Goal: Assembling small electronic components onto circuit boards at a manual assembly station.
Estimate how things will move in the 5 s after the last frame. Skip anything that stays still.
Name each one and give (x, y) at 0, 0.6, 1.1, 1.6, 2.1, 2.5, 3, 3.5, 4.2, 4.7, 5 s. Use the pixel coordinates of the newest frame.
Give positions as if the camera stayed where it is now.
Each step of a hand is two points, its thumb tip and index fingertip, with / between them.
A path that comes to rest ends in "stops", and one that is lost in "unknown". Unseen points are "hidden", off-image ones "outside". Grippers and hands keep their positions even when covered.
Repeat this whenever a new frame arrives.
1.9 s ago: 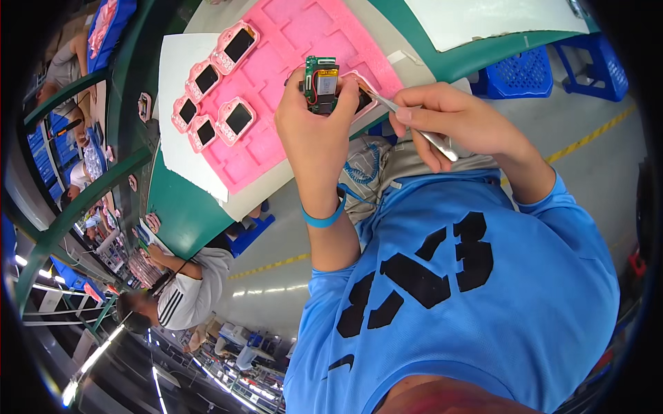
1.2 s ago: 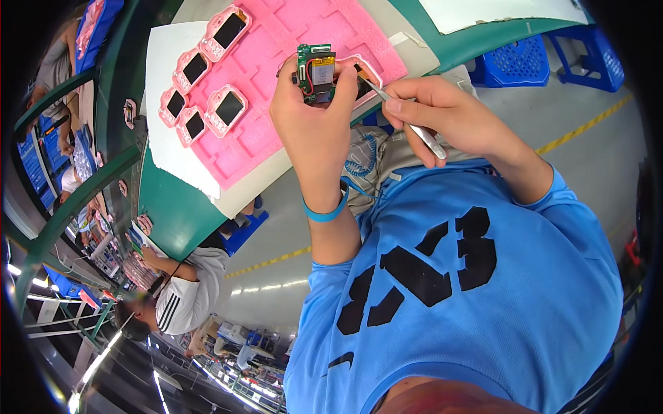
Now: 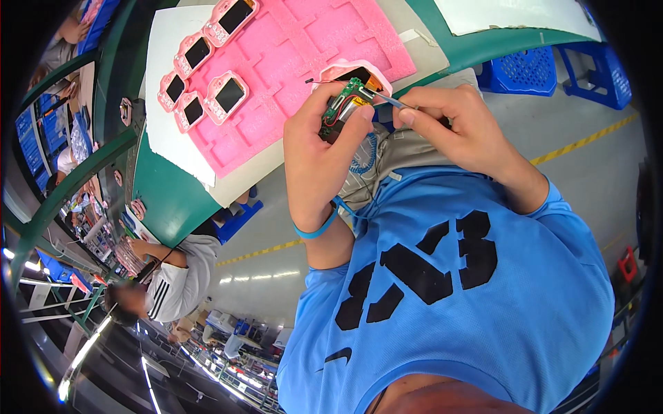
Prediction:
metal tweezers: (399, 105) (427, 81) (380, 61) (388, 60) (381, 47) (441, 44) hidden hidden hidden hidden hidden
green circuit board with battery: (345, 107) (349, 86) (348, 86) (343, 95) (339, 88) (211, 77) (163, 6) (131, 31) hidden hidden hidden
pink casing with screen: (355, 79) (355, 79) (360, 92) (347, 91) (339, 92) (205, 82) (162, 6) (120, 59) stops
pink casing with screen: (228, 95) (228, 95) (228, 95) (228, 95) (228, 95) (228, 95) (228, 95) (229, 94) (215, 92) (306, 84) (306, 84)
green circuit board with battery: hidden hidden hidden hidden hidden hidden hidden hidden (377, 51) (382, 150) (366, 163)
left hand: (368, 113)/(358, 92) (382, 72)/(376, 65) (334, 75)/(335, 50) (374, 99)/(327, 63) (378, 87)/(329, 54) (262, 88)/(206, 61) (162, 15)/(142, 18) (245, 115)/(224, 99) (244, 107)/(237, 104) (383, 164)/(378, 132) (356, 152)/(367, 144)
right hand: (407, 119)/(404, 127) (425, 99)/(412, 98) (387, 74)/(356, 47) (398, 75)/(378, 57) (385, 68)/(368, 51) (427, 49)/(398, 25) unknown

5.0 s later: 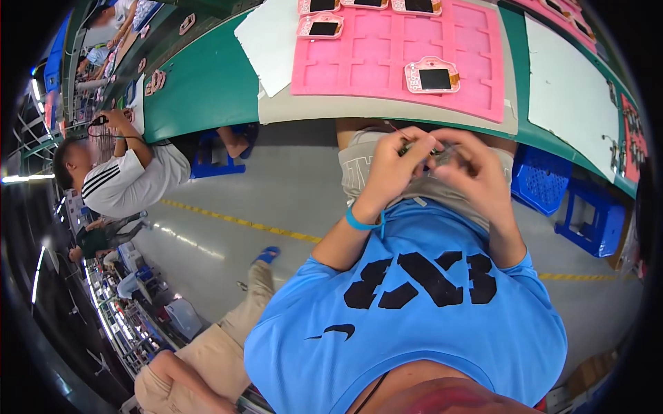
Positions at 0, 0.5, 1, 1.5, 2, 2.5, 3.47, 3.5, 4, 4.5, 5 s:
metal tweezers: hidden (486, 118) (465, 121) (455, 120) (456, 118) (451, 115) (448, 118) (449, 118) (453, 93) (441, 84) (489, 96)
pink casing with screen: (433, 78) (433, 78) (433, 78) (433, 78) (433, 78) (433, 78) (433, 78) (433, 78) (441, 81) (432, 79) (414, 35)
green circuit board with battery: (435, 157) (409, 78) (422, 62) (424, 63) (420, 68) (415, 91) (414, 88) (414, 87) (433, 84) (430, 79) (415, 34)
left hand: (431, 146)/(437, 148) (432, 84)/(430, 91) (442, 74)/(439, 67) (439, 74)/(438, 64) (430, 79)/(429, 66) (424, 96)/(426, 88) (430, 90)/(431, 84) (431, 88)/(432, 82) (429, 56)/(439, 59) (428, 100)/(427, 51) (392, 45)/(387, 9)
right hand: (436, 173)/(428, 143) (491, 126)/(474, 121) (465, 110)/(454, 123) (454, 108)/(449, 127) (453, 109)/(448, 128) (452, 122)/(446, 130) (455, 128)/(449, 131) (456, 128)/(449, 130) (455, 102)/(449, 69) (444, 90)/(442, 71) (485, 106)/(485, 90)

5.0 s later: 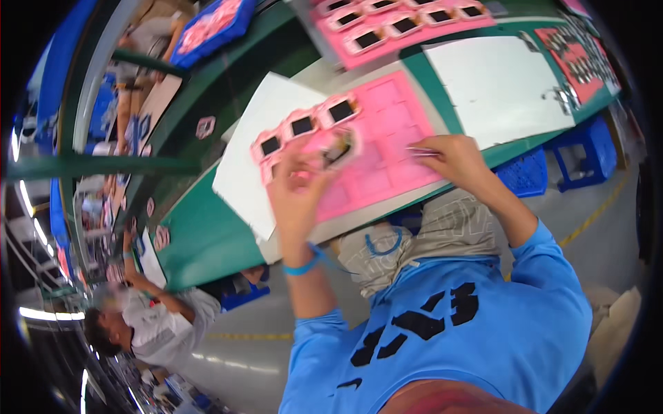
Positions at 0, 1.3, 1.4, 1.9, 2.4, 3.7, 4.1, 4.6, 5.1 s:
metal tweezers: (423, 151) (417, 189) (398, 210) (368, 123) (444, 156) (422, 200) (411, 188) stops
pink casing with screen: (337, 150) (261, 95) stops
pink casing with screen: (340, 111) (340, 111) (340, 111) (339, 128) (395, 172) stops
green circuit board with battery: (337, 150) (261, 78) (261, 78) (261, 78) (261, 78) hidden hidden hidden hidden
green circuit board with battery: hidden (401, 186) (369, 212) (328, 246) (366, 195) (369, 165) stops
left hand: (326, 170)/(306, 139) (408, 199)/(408, 174) (367, 213)/(372, 197) (318, 235)/(336, 241) (369, 191)/(380, 200) (387, 166)/(376, 159) stops
right hand: (424, 162)/(417, 147) (418, 200)/(417, 184) (397, 223)/(390, 206) (373, 126)/(366, 122) (454, 169)/(448, 171) (416, 192)/(418, 206) stops

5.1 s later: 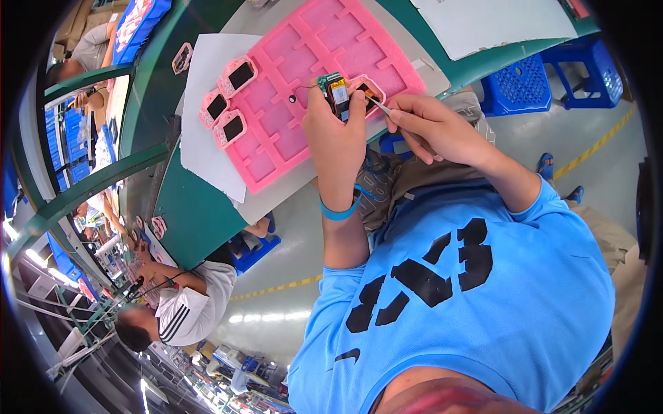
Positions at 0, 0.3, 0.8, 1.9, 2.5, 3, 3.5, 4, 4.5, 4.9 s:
metal tweezers: (387, 111) (388, 110) (406, 123) (395, 115) (391, 119) (423, 70) (370, 90) (369, 83) (407, 65) hidden
pink casing with screen: (366, 94) (366, 94) (366, 94) (366, 94) (366, 94) (368, 83) (362, 96) (358, 89) (221, 16) (217, 20)
green circuit board with battery: (336, 93) (336, 94) (330, 120) (354, 117) (349, 118) (354, 103) (362, 97) (359, 87) (221, 16) (217, 21)
left hand: (360, 94)/(339, 88) (362, 94)/(340, 86) (352, 118)/(342, 105) (371, 120)/(363, 109) (367, 119)/(369, 115) (347, 72)/(358, 73) (331, 110)/(321, 92) (369, 104)/(333, 79) (212, 38)/(197, 32) (210, 32)/(190, 22)
right hand: (394, 113)/(396, 132) (394, 112)/(396, 130) (397, 115)/(397, 130) (401, 122)/(392, 124) (404, 127)/(391, 123) (434, 82)/(419, 70) (388, 93)/(360, 81) (380, 83)/(353, 71) (412, 76)/(391, 60) unknown

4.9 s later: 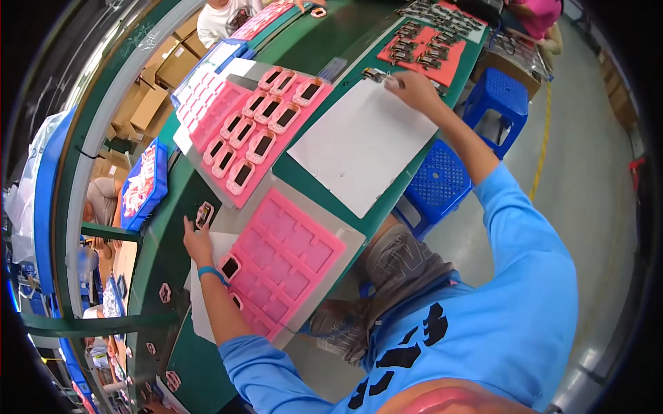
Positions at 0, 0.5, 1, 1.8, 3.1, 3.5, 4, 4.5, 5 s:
metal tweezers: (394, 81) hidden hidden (305, 208) (304, 213) (328, 276) (334, 267) (339, 266) (333, 286)
pink casing with screen: (204, 215) (184, 285) stops
pink casing with screen: (231, 307) (231, 309) (233, 336) (286, 292) (304, 279) stops
green circuit board with battery: (204, 215) (182, 273) (182, 273) (182, 273) (182, 273) (182, 273) (182, 273) (182, 273) hidden
green circuit board with battery: (375, 75) (381, 58) (303, 231) (305, 224) (296, 230) (317, 305) (282, 318) (290, 276) (285, 280)
white paper sheet: (204, 290) (204, 290) (204, 290) (204, 290) (220, 296) (215, 291) stops
pink foam tray: (275, 261) (275, 261) (275, 261) (275, 261) (286, 278) (289, 272) stops
left hand: (200, 225)/(184, 215) (255, 320)/(239, 310) (250, 316)/(229, 314) (300, 301)/(293, 297) (244, 338)/(227, 322) (310, 310)/(312, 292) (277, 306)/(287, 300) (299, 269)/(294, 269) (299, 275)/(289, 268)
right hand: (387, 85)/(393, 85) (375, 59)/(382, 57) (301, 225)/(305, 229) (304, 215)/(306, 217) (303, 224)/(302, 224) (328, 297)/(326, 294) (339, 278)/(324, 280) (337, 263)/(335, 273) (326, 283)/(333, 293)

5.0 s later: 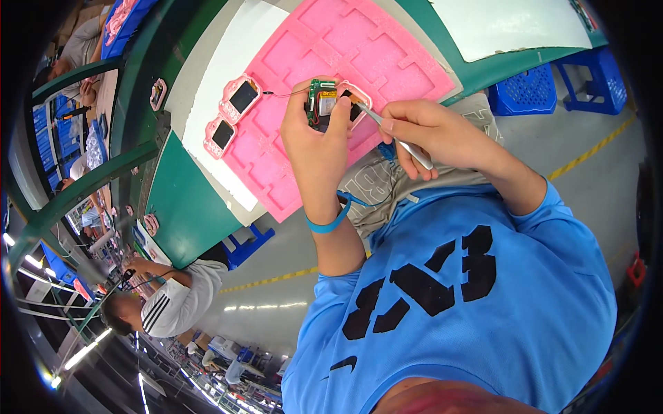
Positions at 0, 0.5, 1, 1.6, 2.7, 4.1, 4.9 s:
metal tweezers: (396, 136) (393, 138) (382, 125) (385, 127) (388, 124) (362, 102) (395, 59)
pink casing with screen: (353, 106) (353, 106) (353, 106) (353, 106) (353, 106) (351, 109) (204, 60)
green circuit board with battery: (322, 102) (321, 103) (330, 126) (337, 129) (338, 129) (352, 112) (203, 60)
left hand: (346, 100)/(332, 85) (346, 101)/(331, 84) (342, 125)/(338, 110) (346, 127)/(347, 114) (351, 125)/(350, 116) (344, 132)/(312, 102) (213, 84)/(194, 69)
right hand: (387, 127)/(390, 145) (383, 129)/(388, 146) (388, 132)/(389, 145) (396, 134)/(387, 134) (402, 133)/(392, 131) (375, 106)/(354, 92) (401, 74)/(399, 62)

